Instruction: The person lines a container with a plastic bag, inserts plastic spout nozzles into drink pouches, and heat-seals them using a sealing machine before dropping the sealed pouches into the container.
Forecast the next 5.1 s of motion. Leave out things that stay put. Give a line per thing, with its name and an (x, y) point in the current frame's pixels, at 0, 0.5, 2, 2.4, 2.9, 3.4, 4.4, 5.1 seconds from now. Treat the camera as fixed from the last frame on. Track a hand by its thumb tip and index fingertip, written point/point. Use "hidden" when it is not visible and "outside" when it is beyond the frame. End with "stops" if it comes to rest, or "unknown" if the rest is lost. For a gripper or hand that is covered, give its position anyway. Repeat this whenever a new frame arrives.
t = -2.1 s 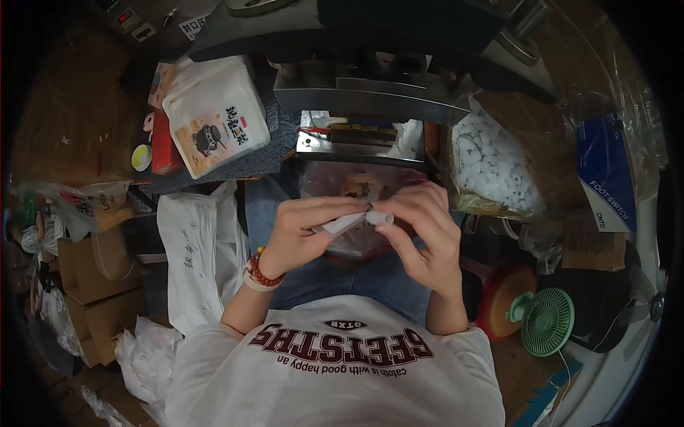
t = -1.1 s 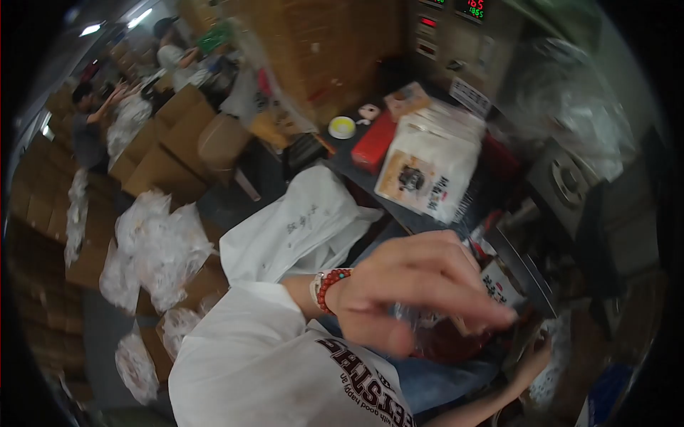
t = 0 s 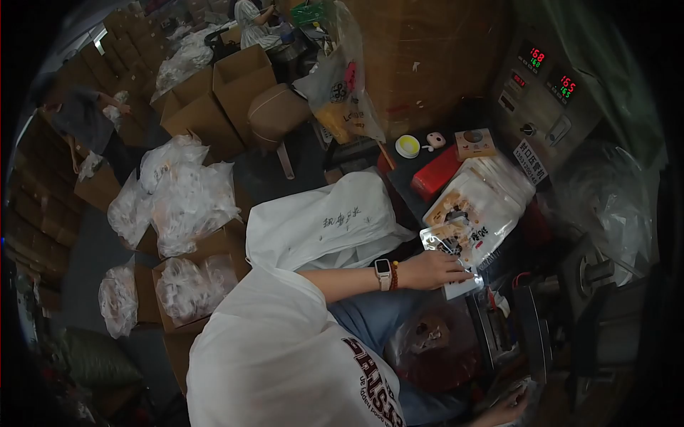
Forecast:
printed soy milk pouch: (451, 256) (455, 270) (482, 356) (487, 353) (492, 352) hidden hidden hidden
printed soy milk pouch: (470, 222) (470, 222) (470, 222) (470, 222) (450, 259) (477, 360) (497, 358) hidden
printed soy milk pouch: hidden hidden hidden hidden (490, 243) (490, 243) (458, 279) (474, 354)
white plastic spout: hidden (502, 409) (508, 332) hidden hidden hidden hidden hidden
white plastic spout: hidden hidden hidden hidden (520, 396) (489, 371) hidden hidden
white plastic spout: hidden hidden hidden hidden hidden hidden (504, 390) (509, 334)
left hand: (446, 280)/(466, 275) (446, 286)/(461, 284) (490, 343)/(486, 345) (495, 332)/(488, 331) (439, 280)/(463, 281) (462, 358)/(470, 356) (438, 285)/(458, 284) (493, 338)/(486, 344)
right hand: (525, 378)/(532, 373) (505, 381)/(517, 376) (514, 394)/(527, 391) (511, 393)/(520, 387) (513, 396)/(527, 394) (476, 374)/(496, 369) (495, 386)/(510, 388) (519, 399)/(532, 398)

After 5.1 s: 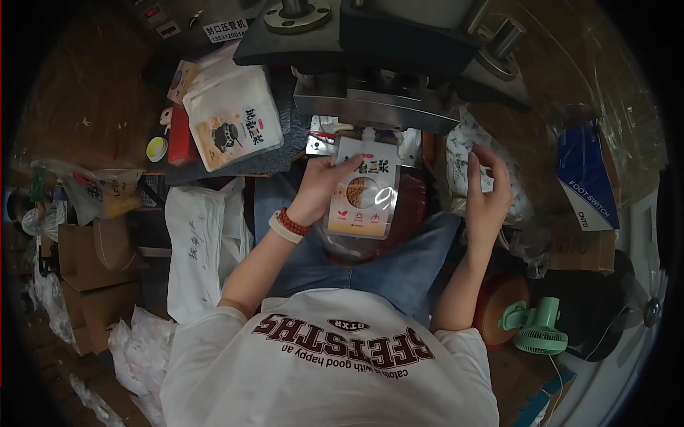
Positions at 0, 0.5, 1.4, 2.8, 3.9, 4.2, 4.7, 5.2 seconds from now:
printed soy milk pouch: (363, 188) (364, 173) hidden hidden hidden hidden hidden hidden
printed soy milk pouch: (235, 124) (231, 125) (360, 204) (357, 212) hidden hidden hidden hidden
printed soy milk pouch: hidden hidden (238, 133) (310, 196) (363, 178) (365, 171) hidden hidden
printed soy milk pouch: hidden hidden hidden (236, 133) (236, 133) (257, 160) (323, 213) (352, 212)
white plastic spout: hidden (459, 153) (370, 150) hidden hidden hidden hidden hidden
white plastic spout: hidden hidden hidden hidden hidden (463, 161) (350, 209) (370, 170)
left hand: (358, 158)/(364, 167) (290, 151)/(262, 121) (363, 178)/(367, 184) (304, 213)/(320, 193) (347, 154)/(345, 156) (272, 183)/(270, 152) (302, 220)/(325, 197) (354, 198)/(357, 200)
right hand: (463, 163)/(474, 146) (461, 161)/(466, 148) (438, 167)/(447, 153) (448, 181)/(457, 164) (453, 162)/(455, 151) (453, 163)/(461, 150) (368, 221)/(360, 207) (397, 190)/(404, 168)

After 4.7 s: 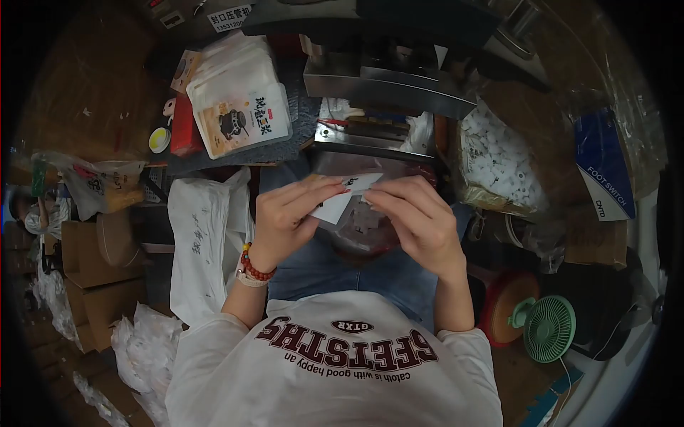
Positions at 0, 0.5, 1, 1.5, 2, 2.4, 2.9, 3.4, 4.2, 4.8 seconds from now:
printed soy milk pouch: (338, 195) (366, 198) (372, 164) (374, 163) hidden hidden hidden hidden hidden hidden
printed soy milk pouch: (243, 118) (243, 118) (243, 118) (279, 156) (366, 197) (378, 164) (378, 159) hidden hidden hidden
printed soy milk pouch: hidden hidden hidden (242, 114) (242, 114) (242, 114) (268, 150) (367, 194) (376, 160) hidden
printed soy milk pouch: hidden hidden hidden hidden hidden hidden (243, 111) (243, 111) (242, 106) (331, 172)
white plastic spout: (364, 194) (383, 157) hidden hidden hidden hidden hidden hidden hidden hidden
white plastic spout: hidden hidden hidden (428, 162) (381, 155) hidden hidden hidden hidden hidden
white plastic spout: hidden hidden hidden hidden hidden hidden (460, 164) (387, 184) hidden hidden
left hand: (312, 208)/(337, 183) (366, 186)/(369, 188) (364, 141)/(363, 140) (277, 180)/(292, 157) (363, 189)/(363, 182) (373, 138)/(378, 143) (277, 172)/(283, 149) (354, 204)/(362, 192) (298, 138)/(272, 109) (306, 194)/(326, 171)
right hand: (384, 208)/(376, 191) (413, 176)/(421, 151) (469, 157)/(472, 146) (424, 171)/(430, 146) (419, 166)/(426, 136) (464, 147)/(468, 136) (457, 174)/(444, 145) (379, 206)/(386, 161) (482, 169)/(484, 159) (396, 195)/(398, 177)

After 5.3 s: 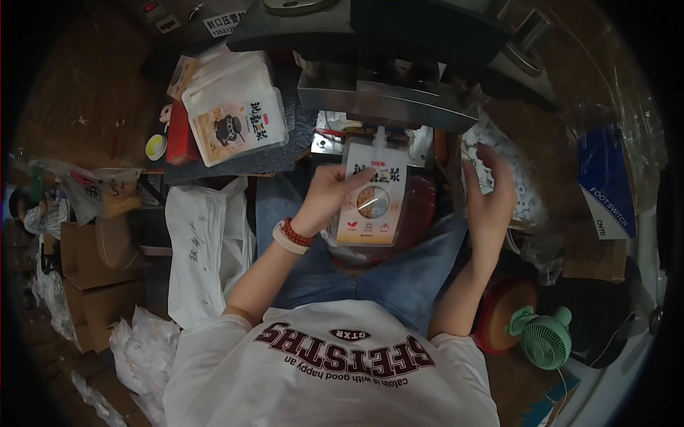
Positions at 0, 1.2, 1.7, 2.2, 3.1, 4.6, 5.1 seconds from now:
printed soy milk pouch: (237, 123) (341, 212) (376, 180) (377, 172) (377, 172) hidden hidden
printed soy milk pouch: hidden (236, 121) (236, 121) (255, 156) (271, 162) hidden (362, 200)
white plastic spout: hidden hidden hidden (453, 177) (367, 206) hidden hidden
left hand: (370, 173)/(374, 177) (332, 217)/(347, 202) (374, 151)/(379, 155) (276, 183)/(279, 154) (272, 187)/(285, 164) outside/(95, 409) (91, 412)/(64, 366)
right hand: (461, 170)/(473, 153) (372, 214)/(362, 190) (470, 162)/(473, 150) (451, 185)/(457, 163) (364, 220)/(370, 198) (418, 113)/(423, 104) (479, 147)/(489, 138)

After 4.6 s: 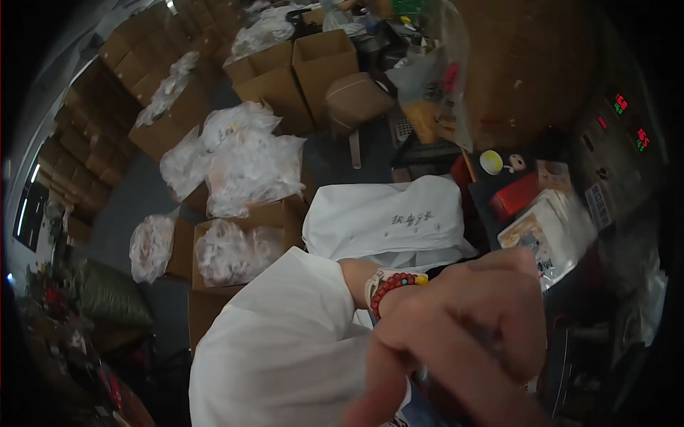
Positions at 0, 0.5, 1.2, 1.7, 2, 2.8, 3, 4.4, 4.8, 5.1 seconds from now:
printed soy milk pouch: (538, 246) (538, 246) (508, 304) (510, 289) (510, 311) (504, 378) (503, 380) hidden hidden hidden
printed soy milk pouch: hidden hidden (534, 261) (534, 261) (534, 261) (534, 261) (534, 261) (513, 384) (517, 380) (517, 380)
printed soy milk pouch: hidden hidden hidden hidden hidden hidden hidden (543, 278) (532, 289) (525, 354)
white plastic spout: hidden hidden (498, 401) (499, 392) (517, 404) (543, 370) hidden hidden hidden hidden
white plastic spout: hidden hidden hidden hidden hidden hidden hidden hidden outside (524, 407)
left hand: (446, 400)/(530, 388) (486, 352)/(561, 323) (498, 317)/(513, 319) (500, 304)/(520, 308) (500, 315)/(519, 321) (525, 375)/(519, 379) (528, 371)/(522, 374) (533, 373)/(526, 375) (501, 307)/(531, 292) (500, 333)/(520, 346)
right hand: (546, 381)/(552, 380) outside (489, 394)/(505, 393) (494, 391)/(510, 390) (508, 398)/(523, 399) outside outside outside outside (512, 414)/(529, 408)

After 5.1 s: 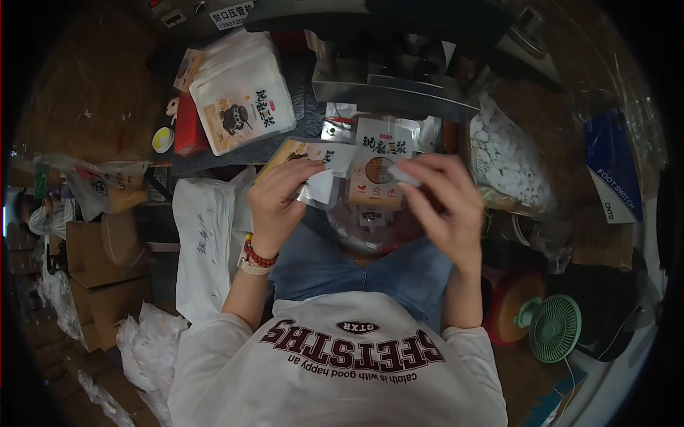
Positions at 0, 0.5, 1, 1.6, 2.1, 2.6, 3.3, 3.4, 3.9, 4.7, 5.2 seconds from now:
printed soy milk pouch: (308, 171) (379, 185) (384, 153) (384, 153) hidden hidden hidden hidden hidden hidden hidden
printed soy milk pouch: (246, 112) (246, 112) (246, 112) (326, 183) (380, 175) (361, 215) (367, 239) (370, 237) (382, 196) (389, 160) hidden
printed soy milk pouch: hidden hidden hidden (245, 113) (245, 113) (245, 113) (245, 113) (245, 113) (245, 113) (257, 126) (340, 195)
white plastic spout: (401, 174) (387, 129) (388, 126) (389, 123) hidden hidden hidden hidden hidden hidden hidden
white plastic spout: hidden hidden hidden (361, 189) (444, 165) (385, 162) (384, 174) (389, 173) (387, 140) hidden hidden
white plastic spout: hidden hidden hidden hidden hidden hidden hidden hidden hidden (442, 203) (370, 199)
left hand: (296, 187)/(317, 163) (381, 161)/(385, 165) (336, 124)/(316, 104) (311, 202)/(337, 176) (373, 182)/(379, 167) (373, 203)/(373, 209) (378, 214)/(382, 217) (381, 214)/(380, 218) (380, 172)/(384, 181) (293, 156)/(282, 120) (317, 208)/(344, 185)
right hand: (412, 188)/(410, 162) (462, 158)/(474, 133) (480, 153)/(482, 140) (380, 201)/(380, 181) (442, 174)/(449, 156) (470, 146)/(473, 123) unknown

